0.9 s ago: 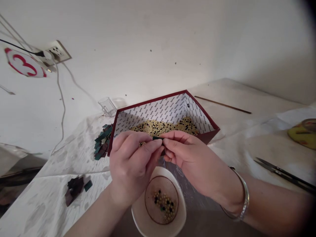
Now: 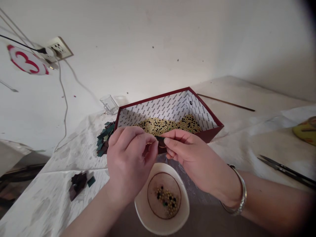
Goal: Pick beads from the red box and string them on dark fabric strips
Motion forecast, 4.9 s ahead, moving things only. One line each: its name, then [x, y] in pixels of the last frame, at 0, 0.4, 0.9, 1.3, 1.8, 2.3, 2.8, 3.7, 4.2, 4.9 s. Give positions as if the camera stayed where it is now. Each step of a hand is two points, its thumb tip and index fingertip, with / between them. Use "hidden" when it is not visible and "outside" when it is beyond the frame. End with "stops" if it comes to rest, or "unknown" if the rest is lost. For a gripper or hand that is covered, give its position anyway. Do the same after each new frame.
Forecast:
small dark green fabric strip: [161, 140] [161, 142] [160, 141] [161, 141] [159, 141] [159, 140] [157, 141] [156, 142] [154, 138] [152, 140]
left hand: [154, 142]/[156, 143] [155, 144]/[157, 146] [156, 145]/[158, 148] [155, 144]/[156, 146] [152, 142]/[154, 146] [154, 181]/[155, 188] [141, 140]/[141, 140] [136, 124]/[139, 126] [158, 143]/[164, 140] [155, 149]/[160, 145]

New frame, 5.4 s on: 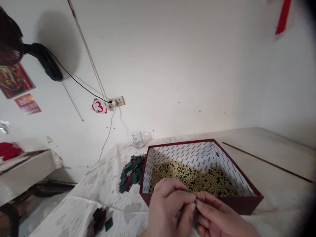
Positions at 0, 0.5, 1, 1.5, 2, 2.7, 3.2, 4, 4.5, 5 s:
small dark green fabric strip: [190, 196] [191, 199] [192, 201] [190, 195] [194, 201] [192, 200] [191, 204] [192, 199] [191, 200] [193, 196]
left hand: [189, 203]/[196, 201] [191, 199]/[197, 198] [191, 203]/[195, 202] [192, 202]/[196, 202] [191, 201]/[190, 204] [186, 201]/[188, 205] [184, 202]/[187, 207] [177, 204]/[181, 210] [178, 214]/[179, 223] [170, 183]/[170, 190]

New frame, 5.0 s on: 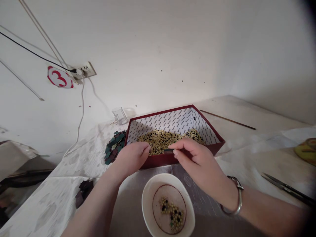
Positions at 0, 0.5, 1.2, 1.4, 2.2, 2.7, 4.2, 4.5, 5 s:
small dark green fabric strip: [169, 151] [164, 157] [171, 144] [171, 144] [172, 143] [173, 146] [174, 150] stops
left hand: [149, 147]/[150, 154] [148, 150]/[153, 152] [150, 148]/[151, 154] [152, 150]/[150, 150] [151, 146]/[150, 147] [171, 150]/[175, 147] [167, 152]/[170, 153] [164, 151]/[168, 152] [164, 151]/[167, 152]
right hand: [177, 151]/[170, 150] [173, 157]/[166, 157] [178, 144]/[172, 143] [178, 145]/[172, 144] [179, 144]/[172, 143] [175, 150]/[169, 150] [176, 151]/[171, 151] stops

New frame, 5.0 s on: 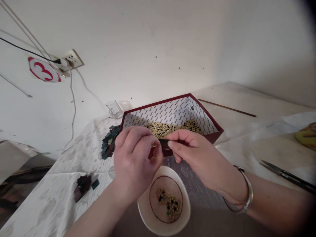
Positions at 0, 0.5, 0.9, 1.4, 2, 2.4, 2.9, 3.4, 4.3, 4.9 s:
small dark green fabric strip: [164, 143] [166, 143] [169, 134] [169, 132] [169, 132] [168, 135] [165, 139] [164, 141] stops
left hand: [157, 145]/[159, 146] [156, 145]/[159, 146] [154, 175]/[158, 178] [147, 139]/[147, 142] [142, 151]/[143, 149] [155, 137]/[159, 132] [162, 147]/[167, 142] [159, 144]/[160, 144] [150, 141]/[152, 141] [145, 139]/[145, 143]
right hand: [169, 143]/[165, 144] [169, 143]/[164, 142] [175, 134]/[170, 134] [174, 131]/[171, 132] [174, 132]/[170, 132] [172, 133]/[168, 134] [170, 139]/[166, 140] [168, 141]/[164, 141] stops

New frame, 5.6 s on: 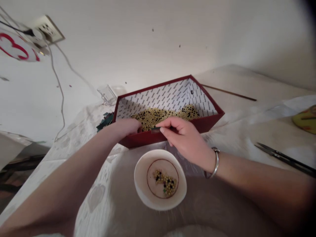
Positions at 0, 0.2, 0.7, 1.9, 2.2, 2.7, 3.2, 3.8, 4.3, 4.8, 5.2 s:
left hand: [139, 138]/[139, 135] [138, 137]/[139, 135] [160, 132]/[163, 128] [154, 128]/[155, 129] [155, 129]/[156, 129] [145, 126]/[147, 126] [142, 131]/[141, 134] [141, 126]/[141, 127] [139, 136]/[140, 134] [137, 115]/[137, 115] [153, 132]/[159, 127]

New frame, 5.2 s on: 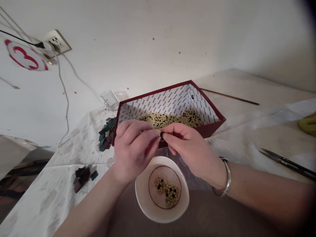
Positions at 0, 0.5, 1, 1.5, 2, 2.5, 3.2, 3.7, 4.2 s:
small dark green fabric strip: [161, 135] [163, 134] [161, 134] [161, 134] [161, 134] [161, 134] [157, 139] [156, 140] [154, 147]
left hand: [155, 139]/[160, 134] [157, 138]/[161, 135] [156, 137]/[156, 137] [154, 136]/[155, 137] [153, 136]/[156, 137] [154, 137]/[157, 138] [152, 157]/[152, 152] [152, 143]/[152, 146] [102, 134]/[104, 135]
right hand: [164, 134]/[158, 135] [165, 134]/[160, 134] [164, 134]/[160, 134] [163, 135]/[159, 134] [164, 134]/[159, 135] [164, 134]/[159, 134] [163, 137]/[158, 137] [162, 142]/[156, 142] [162, 146]/[157, 147]

